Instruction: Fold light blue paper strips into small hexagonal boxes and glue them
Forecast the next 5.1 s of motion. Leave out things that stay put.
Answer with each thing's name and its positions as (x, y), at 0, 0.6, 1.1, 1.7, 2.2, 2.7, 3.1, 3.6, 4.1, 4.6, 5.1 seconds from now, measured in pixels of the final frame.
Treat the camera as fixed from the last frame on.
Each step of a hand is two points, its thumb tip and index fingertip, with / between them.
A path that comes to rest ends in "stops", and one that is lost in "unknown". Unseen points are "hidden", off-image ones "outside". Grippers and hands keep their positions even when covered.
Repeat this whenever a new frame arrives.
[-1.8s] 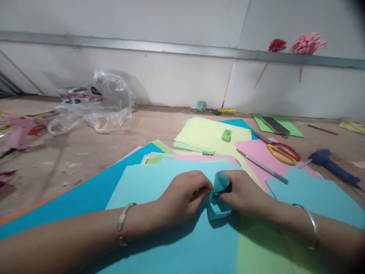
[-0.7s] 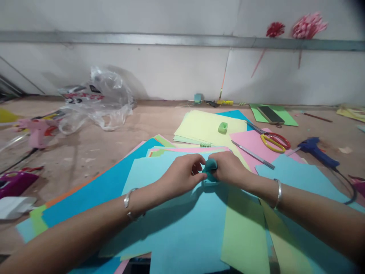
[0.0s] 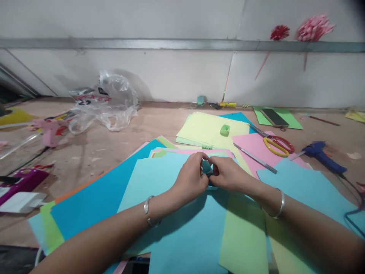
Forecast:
light blue hexagonal paper box: (208, 172) (209, 179) (208, 178) (208, 181) (213, 161) (206, 165) (209, 162) (209, 169) (211, 176) stops
left hand: (200, 176)/(207, 162) (203, 177)/(203, 176) (201, 175)/(206, 175) (196, 172)/(208, 172) (205, 165)/(208, 155) (195, 165)/(197, 163) (196, 164)/(203, 165) (199, 169)/(200, 162) (199, 166)/(203, 163) (204, 178)/(213, 170) (203, 174)/(211, 164)
right hand: (215, 178)/(213, 174) (214, 176)/(217, 177) (214, 174)/(217, 179) (215, 175)/(218, 180) (215, 152)/(212, 156) (212, 157)/(210, 160) (213, 161)/(216, 164) (216, 170)/(219, 172) (216, 172)/(219, 177) (219, 173)/(220, 176) (217, 173)/(217, 177)

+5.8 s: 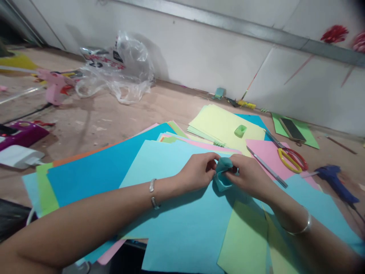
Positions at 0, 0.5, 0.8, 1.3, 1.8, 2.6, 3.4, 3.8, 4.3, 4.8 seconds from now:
light blue hexagonal paper box: (223, 174) (223, 173) (221, 171) (221, 174) (223, 175) (224, 180) (228, 170) (231, 167) (219, 170) (217, 167)
left hand: (213, 171)/(221, 165) (214, 173)/(221, 165) (210, 169)/(221, 160) (217, 171)/(220, 166) (215, 171)/(222, 166) (213, 170)/(226, 164) (217, 167)/(222, 168) (223, 169)/(219, 167) (211, 168)/(215, 166) (209, 165)/(212, 163)
right hand: (226, 171)/(224, 176) (227, 173)/(227, 174) (224, 174)/(223, 173) (222, 174)/(222, 176) (225, 176)/(223, 177) (223, 174)/(229, 182) (228, 162)/(221, 162) (226, 166)/(229, 167) (224, 166)/(221, 167) (226, 164)/(225, 166)

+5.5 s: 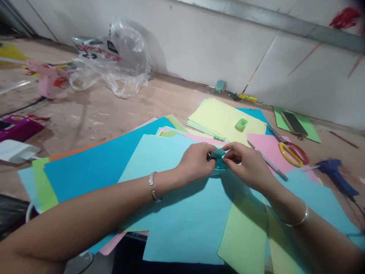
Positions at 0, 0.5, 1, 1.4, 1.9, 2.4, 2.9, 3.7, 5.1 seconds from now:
light blue hexagonal paper box: (218, 161) (220, 164) (219, 169) (219, 170) (216, 174) (218, 175) (221, 178) (213, 177) (217, 173)
left hand: (211, 160)/(216, 163) (212, 161)/(217, 163) (206, 165)/(214, 163) (206, 164)/(213, 166) (213, 163)/(220, 163) (210, 165)/(223, 141) (217, 159)/(237, 143) (203, 169)/(220, 159) (229, 151)/(223, 174)
right hand: (227, 159)/(222, 153) (228, 162)/(229, 164) (235, 164)/(221, 165) (225, 162)/(220, 165) (226, 163)/(224, 169) (226, 170)/(225, 176) (227, 172)/(222, 173) (226, 169)/(223, 179) (228, 170)/(230, 176)

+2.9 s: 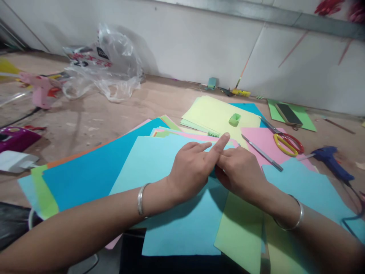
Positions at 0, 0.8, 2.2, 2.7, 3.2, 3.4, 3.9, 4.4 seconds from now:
light blue hexagonal paper box: (213, 172) (206, 172) (210, 168) (210, 167) (232, 118) (226, 112) (219, 112) (219, 112)
light green folded paper sheet: (241, 230) (241, 230) (241, 230) (241, 230) (241, 230) (241, 230) (241, 230) (244, 247)
left hand: (208, 154)/(226, 136) (197, 165)/(214, 154) (220, 146)/(216, 168) (218, 147)/(217, 165) (221, 172)/(218, 173) (212, 177)/(213, 169) (212, 175)/(215, 165) (211, 171)/(215, 164)
right hand: (221, 166)/(216, 168) (218, 163)/(216, 173) (222, 164)/(224, 171) (218, 158)/(219, 166) (237, 119)/(243, 126) (228, 112)/(232, 114) (225, 108)/(228, 107) (239, 218)/(241, 222)

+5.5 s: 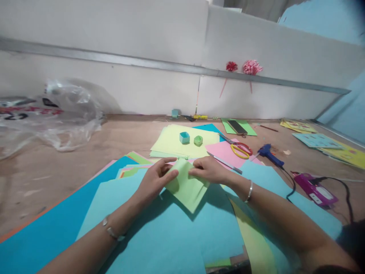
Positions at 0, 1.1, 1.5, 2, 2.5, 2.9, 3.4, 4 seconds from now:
light green folded paper sheet: (187, 185) (195, 173) (179, 166) (184, 171) (189, 200) (187, 198) (195, 191) (181, 162)
left hand: (177, 166)/(179, 163) (182, 178)/(180, 164) (178, 167)/(172, 175) (181, 170)/(173, 179) (151, 148)/(161, 160) (160, 153)/(176, 166) (181, 174)/(183, 168) (172, 166)/(169, 163)
right hand: (191, 173)/(203, 175) (198, 155)/(195, 150) (198, 153)/(196, 143) (191, 165)/(192, 165) (194, 186)/(193, 191) (193, 186)/(189, 189) (196, 169)/(189, 171) (191, 159)/(191, 161)

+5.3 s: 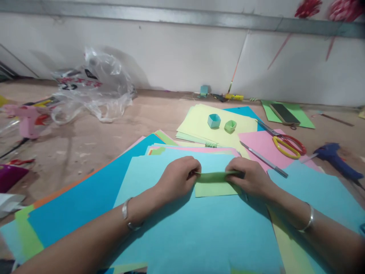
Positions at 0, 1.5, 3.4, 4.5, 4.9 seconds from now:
light green folded paper sheet: (217, 183) (209, 186) hidden (274, 149) (274, 149)
left hand: (192, 175)/(197, 178) (193, 177)/(194, 191) (197, 180)/(201, 181) (200, 179)/(194, 183) (200, 182)/(193, 182)
right hand: (229, 174)/(227, 175) (221, 187)/(223, 191) unknown

